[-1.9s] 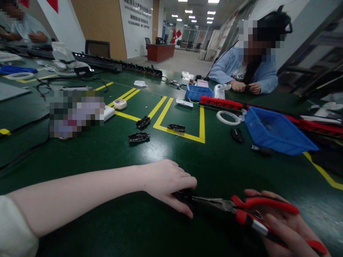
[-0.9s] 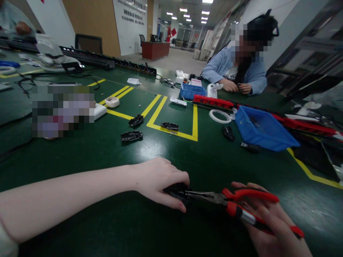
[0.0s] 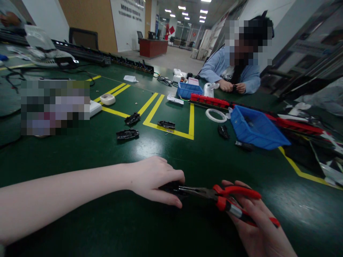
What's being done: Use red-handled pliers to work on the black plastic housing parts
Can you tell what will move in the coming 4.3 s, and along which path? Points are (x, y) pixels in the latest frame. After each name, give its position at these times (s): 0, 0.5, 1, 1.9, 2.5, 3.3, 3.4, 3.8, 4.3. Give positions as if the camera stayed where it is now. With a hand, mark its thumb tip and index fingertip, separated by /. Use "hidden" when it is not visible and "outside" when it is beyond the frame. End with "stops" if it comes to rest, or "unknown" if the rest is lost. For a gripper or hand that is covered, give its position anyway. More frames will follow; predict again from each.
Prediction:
red-handled needle-nose pliers: (215, 196) (215, 192) (207, 190) (201, 192) (208, 197) (214, 200) (215, 200) (215, 200) (213, 203)
left hand: (181, 209)/(179, 187) (181, 205)/(179, 186) (180, 206)/(177, 187) (179, 209)/(175, 187) (177, 206)/(199, 188) (178, 204)/(196, 172) (179, 203)/(190, 178) (178, 204)/(180, 184) (177, 209)/(178, 186)
right hand: (242, 189)/(234, 181) (247, 189)/(242, 175) (233, 205)/(227, 175) (212, 211)/(210, 174) (218, 206)/(213, 182) (227, 211)/(221, 187) (227, 212)/(223, 188) (228, 212)/(222, 188) (224, 214)/(219, 192)

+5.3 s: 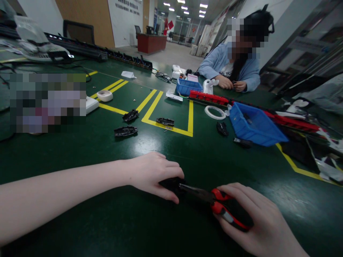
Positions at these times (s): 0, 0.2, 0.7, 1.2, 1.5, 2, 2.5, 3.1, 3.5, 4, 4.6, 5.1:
right hand: (223, 210)/(217, 189) (222, 210)/(216, 190) (222, 209)/(217, 190) (221, 209)/(216, 191) (220, 210)/(215, 192) (223, 209)/(218, 189) (220, 210)/(213, 186) (217, 213)/(209, 189) (217, 213)/(210, 194) stops

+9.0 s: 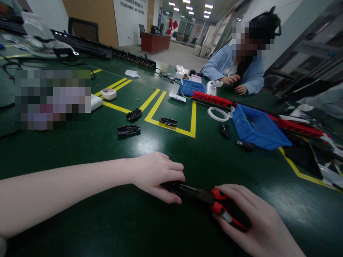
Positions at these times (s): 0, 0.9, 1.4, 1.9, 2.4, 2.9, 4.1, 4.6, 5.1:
right hand: (220, 211)/(214, 190) (217, 212)/(214, 193) (217, 210)/(215, 192) (217, 209)/(215, 192) (218, 209)/(215, 192) (218, 211)/(210, 184) (216, 215)/(210, 198) stops

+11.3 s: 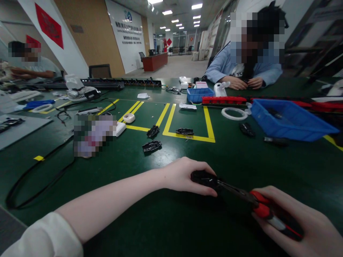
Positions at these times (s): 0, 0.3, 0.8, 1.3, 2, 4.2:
red-handled needle-nose pliers: hidden (252, 201) (250, 201) (253, 205) (243, 228) hidden
black plastic housing part: (204, 179) (207, 184) (208, 187) (212, 172) (234, 147) (249, 135)
left hand: (215, 200)/(217, 180) (215, 206)/(218, 185) (213, 206)/(220, 185) (211, 181)/(213, 166) (226, 153)/(222, 144) (296, 231)/(280, 220)

